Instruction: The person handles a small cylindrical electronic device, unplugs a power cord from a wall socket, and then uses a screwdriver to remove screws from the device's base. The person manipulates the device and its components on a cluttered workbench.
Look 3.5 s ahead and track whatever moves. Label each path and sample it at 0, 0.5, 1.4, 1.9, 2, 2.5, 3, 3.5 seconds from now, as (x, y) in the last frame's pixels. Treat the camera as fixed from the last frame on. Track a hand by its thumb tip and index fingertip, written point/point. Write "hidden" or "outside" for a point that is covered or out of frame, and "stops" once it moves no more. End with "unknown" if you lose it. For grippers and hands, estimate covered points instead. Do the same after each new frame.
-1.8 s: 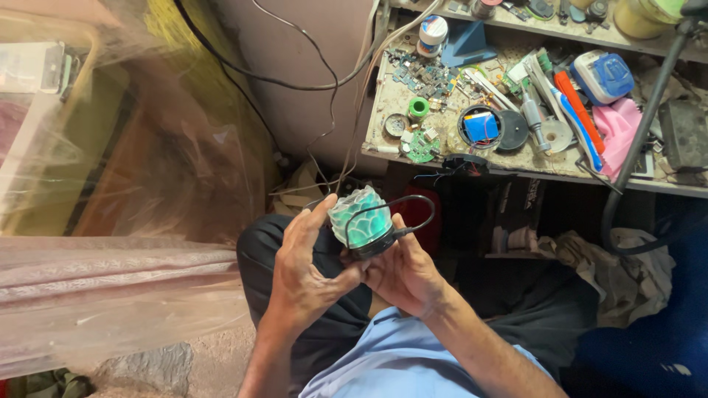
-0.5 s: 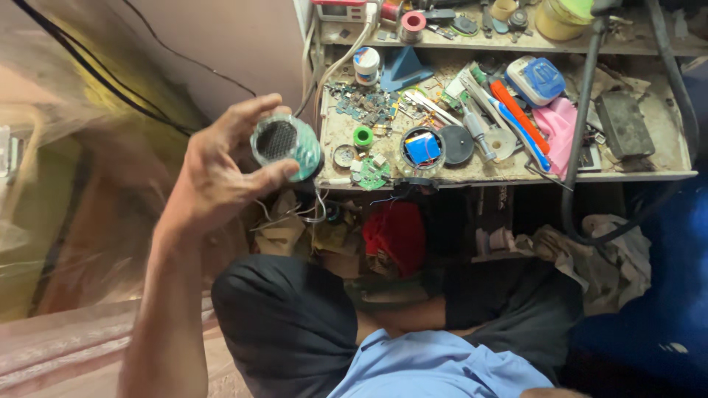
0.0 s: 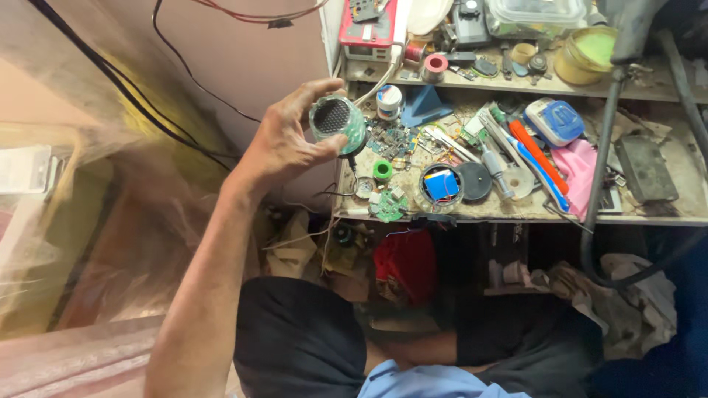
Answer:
green translucent cylindrical speaker: (337, 125) (359, 120) (363, 124) (366, 128) (368, 125) (334, 93) (360, 112) (369, 125)
left hand: (343, 139)/(340, 82) (362, 138)/(370, 81) (357, 149)/(386, 91) (383, 163)/(367, 94) (386, 149)/(370, 82) (351, 107)/(323, 46) (369, 126)/(361, 64) (364, 146)/(379, 89)

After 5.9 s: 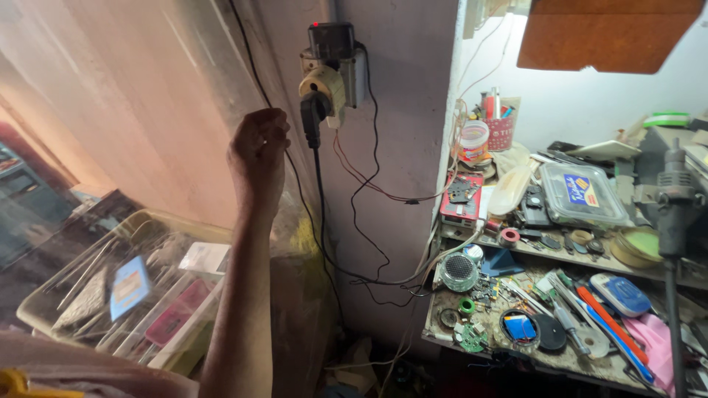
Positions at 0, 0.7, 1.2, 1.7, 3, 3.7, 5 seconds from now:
beige plug adapter with black cord: (320, 93) (342, 92) (311, 117) (326, 234) (322, 334) (364, 358) hidden
left hand: (280, 122)/(283, 116) (345, 97)/(352, 90) (327, 92)/(330, 89) (262, 205)/(274, 195) (340, 332)/(336, 328) (380, 366)/(375, 353) (362, 307)/(353, 316)
right hand: (505, 393)/(506, 373) (357, 110)/(336, 60) (306, 120)/(301, 89) (338, 240)/(331, 193) outside outside outside

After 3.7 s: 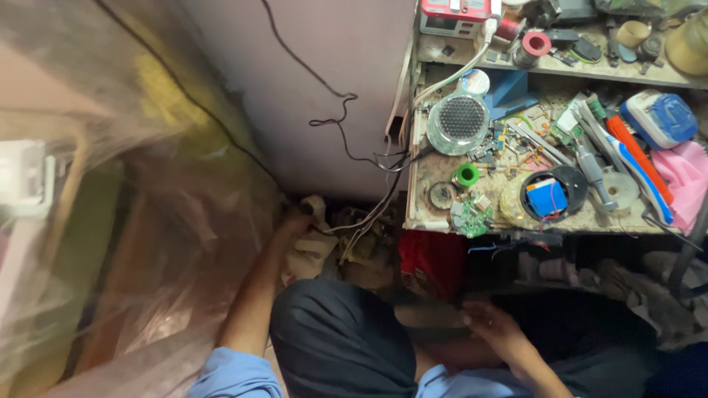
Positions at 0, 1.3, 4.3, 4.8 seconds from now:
left hand: (331, 214)/(323, 201) (299, 161)/(290, 172) outside outside

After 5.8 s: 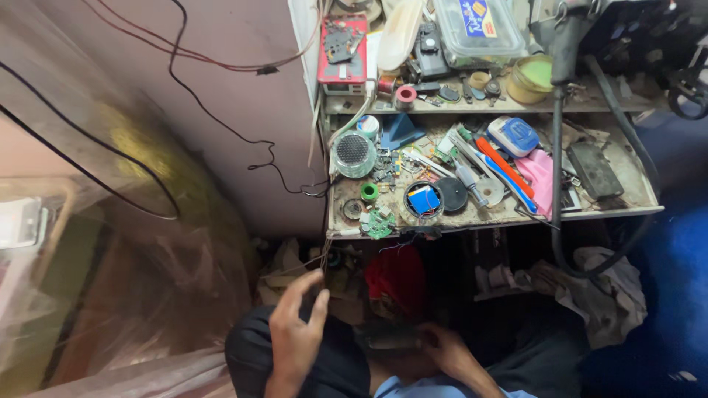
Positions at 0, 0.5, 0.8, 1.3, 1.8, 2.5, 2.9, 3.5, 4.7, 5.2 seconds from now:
round black cover with red and blue wires: (420, 233) (420, 233) (420, 233) (420, 233) (422, 233) (427, 230) (424, 224) (423, 224) stops
left hand: (323, 292)/(315, 273) (358, 315)/(354, 301) (369, 307)/(365, 294) (378, 282)/(374, 266) (386, 278)/(378, 258) (414, 266)/(406, 253) (426, 256)/(417, 242) (394, 228)/(394, 213) (428, 238)/(407, 210) (419, 225)/(402, 224)
right hand: (410, 335)/(408, 318) (429, 338)/(429, 323) (449, 328)/(447, 313) (450, 266)/(454, 247) (438, 259)/(444, 236) (451, 241)/(446, 241) (448, 239)/(445, 242) (441, 236)/(442, 210) (441, 216)/(442, 201) (429, 232)/(434, 213)

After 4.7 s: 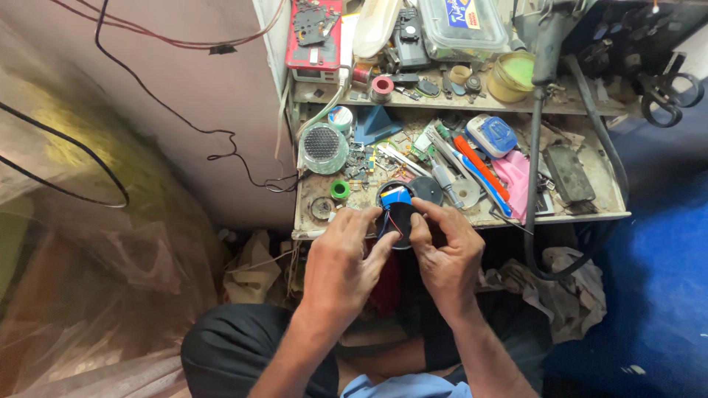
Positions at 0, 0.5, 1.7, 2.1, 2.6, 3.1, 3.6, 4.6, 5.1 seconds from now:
round black cover with red and blue wires: (399, 226) (393, 226) (404, 233) (413, 227) (409, 221) (405, 201) stops
round speaker housing with blue battery: (395, 197) (395, 197) (395, 197) (395, 197) (395, 197) (395, 197) (395, 197) (385, 212) (395, 210)
left hand: (400, 240)/(379, 210) (392, 226)/(374, 224) (399, 245)/(393, 229) (407, 258)/(404, 226) (401, 224)/(394, 215) (392, 181)/(380, 180) (387, 181)/(381, 176) (402, 224)/(391, 160) (399, 223)/(395, 172)
right hand: (414, 217)/(416, 201) (402, 233)/(407, 213) (418, 231)/(421, 213) (429, 224)/(430, 210) (425, 206)/(425, 197) (416, 183)/(416, 173) (413, 177)/(417, 174) (414, 194)/(414, 177) (392, 227)/(421, 171)

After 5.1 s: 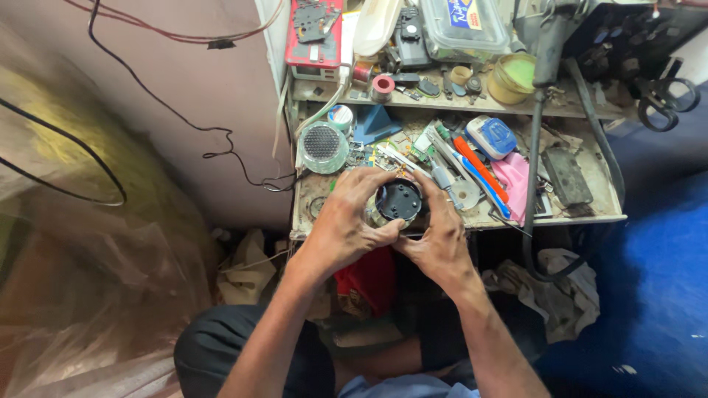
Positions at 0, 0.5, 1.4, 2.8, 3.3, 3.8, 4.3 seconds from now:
round black cover with red and blue wires: (398, 201) (408, 194) (393, 235) (378, 341) (376, 341) (374, 346) (374, 348)
round speaker housing with blue battery: (394, 212) (413, 210) (417, 240) (403, 343) stops
left hand: (397, 225)/(393, 173) (410, 222)/(402, 161) (396, 269)/(379, 203) (384, 374)/(372, 315) (381, 373)/(363, 314) (385, 379)/(357, 317) (384, 382)/(357, 317)
right hand: (389, 229)/(419, 172) (396, 228)/(425, 164) (386, 273)/(406, 203) (398, 386)/(395, 308) (385, 387)/(393, 312) (384, 382)/(399, 315) (383, 385)/(399, 316)

